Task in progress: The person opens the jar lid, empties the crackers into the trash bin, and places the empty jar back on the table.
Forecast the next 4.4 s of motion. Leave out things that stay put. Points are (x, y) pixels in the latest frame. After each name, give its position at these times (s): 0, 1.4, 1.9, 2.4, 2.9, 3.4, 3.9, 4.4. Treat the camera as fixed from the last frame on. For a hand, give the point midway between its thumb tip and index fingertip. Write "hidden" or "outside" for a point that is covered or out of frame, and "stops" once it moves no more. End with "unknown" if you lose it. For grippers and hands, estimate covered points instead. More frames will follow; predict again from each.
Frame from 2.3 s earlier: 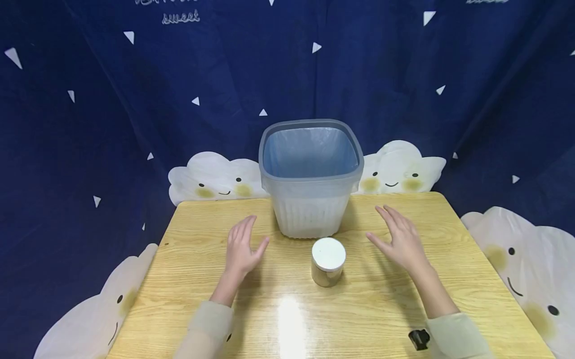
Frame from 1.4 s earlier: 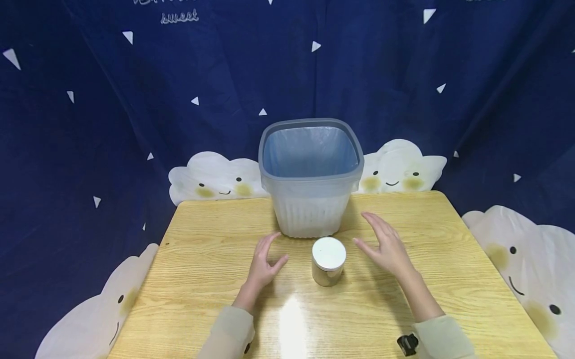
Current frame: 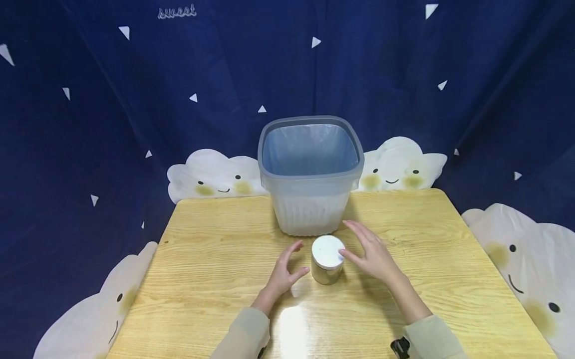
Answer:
left hand: (307, 255) (319, 258) (324, 259) stops
right hand: (345, 236) (330, 248) (328, 251) unknown

